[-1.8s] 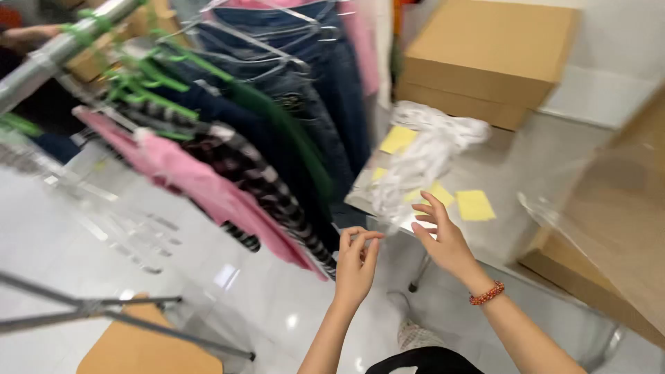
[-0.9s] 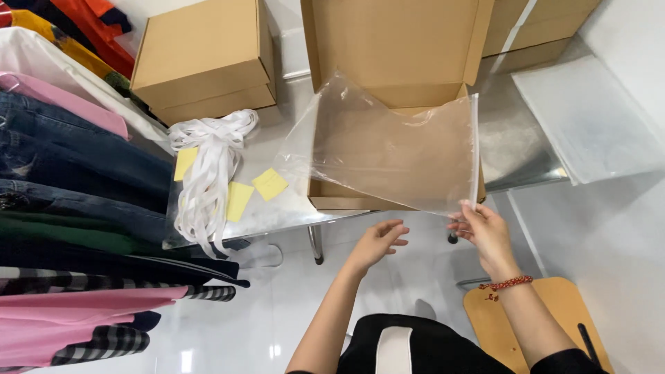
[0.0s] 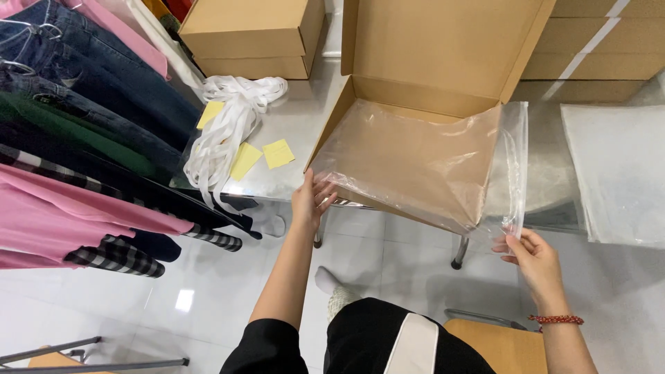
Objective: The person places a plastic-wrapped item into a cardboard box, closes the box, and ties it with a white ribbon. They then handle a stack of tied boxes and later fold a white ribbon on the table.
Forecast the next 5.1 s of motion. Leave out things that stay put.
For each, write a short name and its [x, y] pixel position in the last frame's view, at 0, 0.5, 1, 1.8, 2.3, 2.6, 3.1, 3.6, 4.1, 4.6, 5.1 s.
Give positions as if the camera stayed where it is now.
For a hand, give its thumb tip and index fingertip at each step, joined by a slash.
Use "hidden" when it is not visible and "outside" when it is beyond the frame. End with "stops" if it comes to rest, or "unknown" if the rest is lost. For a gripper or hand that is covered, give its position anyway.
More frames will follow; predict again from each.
clear plastic zip bag: [418, 166] [418, 162] [412, 193] [419, 188] [412, 201] [410, 204] [408, 206] [417, 224] [448, 242] [421, 240] [387, 244]
left hand: [310, 169]/[320, 177] [300, 169]/[307, 176] [301, 257]/[308, 258] [290, 206]/[302, 207] [293, 186]/[300, 180] [286, 192]/[294, 190] [280, 200]/[288, 201] [284, 224]/[285, 230] [379, 210]/[375, 199] [416, 207]/[414, 206] [370, 204]/[373, 207]
right hand: [508, 237]/[503, 230] [523, 197]/[517, 197] [527, 213]/[523, 217] [523, 188]/[530, 175] [515, 168]/[507, 168] [518, 168]/[513, 170] [522, 166]/[519, 171] [541, 165]/[538, 170] [446, 197]/[447, 196] [419, 205]/[418, 202] [379, 202]/[377, 209]

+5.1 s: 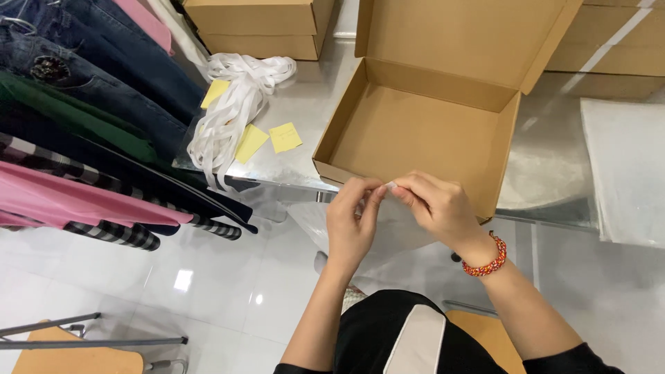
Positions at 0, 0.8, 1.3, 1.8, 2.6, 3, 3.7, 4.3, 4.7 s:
clear plastic zip bag: [395, 231] [334, 247] [301, 230] [361, 198] [461, 213] [472, 219] [471, 233] [498, 232] [602, 234]
left hand: [384, 187]/[387, 191] [330, 184]/[336, 192] [220, 187]/[234, 193] [254, 169]/[264, 183] [352, 190]/[356, 197] [376, 193]/[385, 193] [376, 185]/[373, 153] [393, 173]/[408, 178] [421, 160]/[428, 155]
right hand: [394, 185]/[390, 193] [334, 187]/[339, 195] [356, 194]/[363, 203] [503, 188]/[479, 173] [577, 165]/[568, 181] [631, 177]/[587, 174] [615, 216]/[589, 216] [627, 252]/[645, 185] outside

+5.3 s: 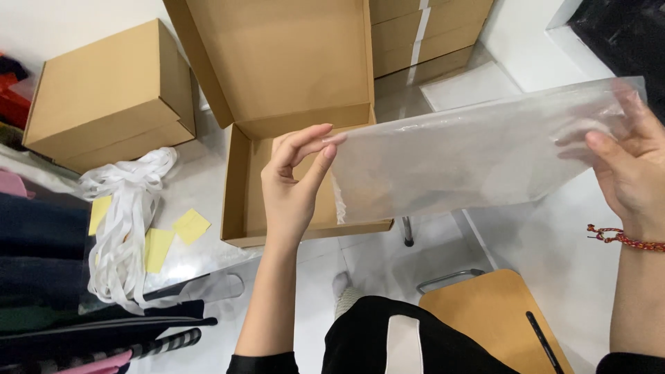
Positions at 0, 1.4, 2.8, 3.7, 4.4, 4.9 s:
clear plastic zip bag: [473, 154] [517, 85] [456, 97] stops
plain cardboard mailer box: [296, 130] [296, 130] [295, 102] [279, 131] [286, 150] [293, 148]
left hand: [332, 147]/[330, 130] [442, 56]/[425, 56] [236, 190]/[239, 182] [222, 193]/[225, 180] [219, 183]/[224, 178] [232, 193]/[232, 185]
right hand: [589, 138]/[610, 87] [532, 143]/[561, 152] outside [352, 69]/[403, 34] [385, 178]/[380, 171] [378, 185]/[378, 183]

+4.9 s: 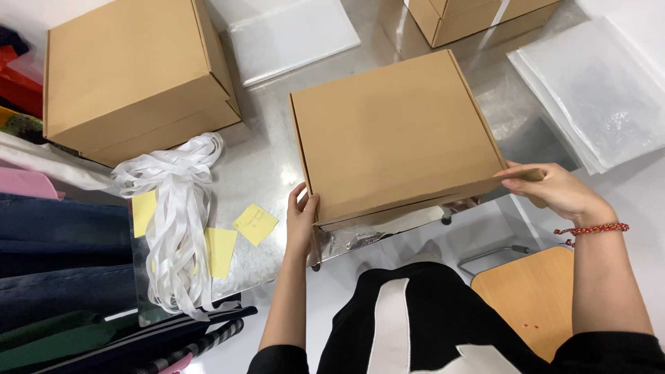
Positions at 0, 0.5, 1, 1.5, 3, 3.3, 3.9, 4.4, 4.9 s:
plain cardboard mailer box: [395, 140] [410, 116] [396, 47] [396, 22] [393, 18] [395, 21] [386, 37] [387, 57] [213, 72]
left hand: [315, 196]/[307, 184] [263, 156]/[281, 138] [211, 57]/[229, 69] [221, 25]/[233, 41] [220, 8]/[238, 38] [222, 9]/[239, 29] [261, 59]/[228, 36] [204, 85]/[208, 64] [82, 176]/[82, 159]
right hand: [503, 183]/[495, 179] [538, 137]/[540, 82] [535, 47]/[533, 21] [537, 19]/outside outside outside outside [495, 40]/outside [316, 106]/[323, 35]

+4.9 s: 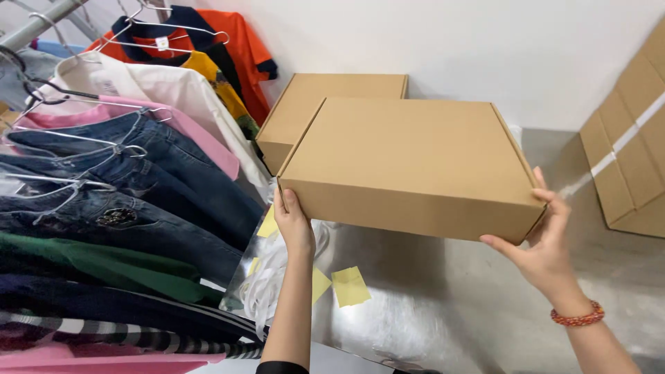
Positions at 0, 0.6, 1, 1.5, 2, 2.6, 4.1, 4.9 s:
plain cardboard mailer box: [407, 164] [327, 102] [328, 96] stops
cardboard box tied with white ribbon: outside outside outside outside outside outside [519, 263] [503, 264]
left hand: [286, 191]/[286, 176] [365, 153]/[331, 133] [367, 139]/[341, 119] [415, 149]/[387, 119] [585, 186]/[585, 164] [575, 172]/[582, 158] [424, 264]/[423, 240] [483, 283]/[475, 261]
right hand: [488, 240]/[532, 195] [391, 168]/[397, 132] [426, 168]/[432, 136] [630, 202]/[638, 189] outside outside outside [519, 253]/[528, 237]

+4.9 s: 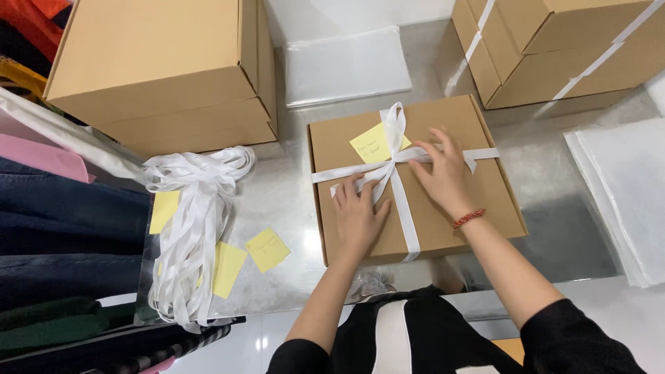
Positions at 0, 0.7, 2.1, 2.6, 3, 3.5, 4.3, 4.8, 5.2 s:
yellow sticky note with handwriting: [374, 144] [373, 140] [229, 243] [239, 268] [216, 271] stops
left hand: [387, 202]/[375, 184] [351, 148]/[340, 147] [233, 261]/[231, 259] [237, 286]/[215, 281] [211, 289]/[172, 287] [218, 293]/[188, 290] [244, 254]/[232, 247] [392, 195]/[383, 180] [378, 184]/[373, 180]
right hand: [413, 162]/[418, 143] [401, 165]/[409, 149] [349, 172]/[342, 160] [295, 216]/[288, 200] [295, 214]/[287, 199] [295, 214]/[288, 199] [311, 192]/[303, 185] [462, 164]/[455, 155] [405, 161]/[406, 150]

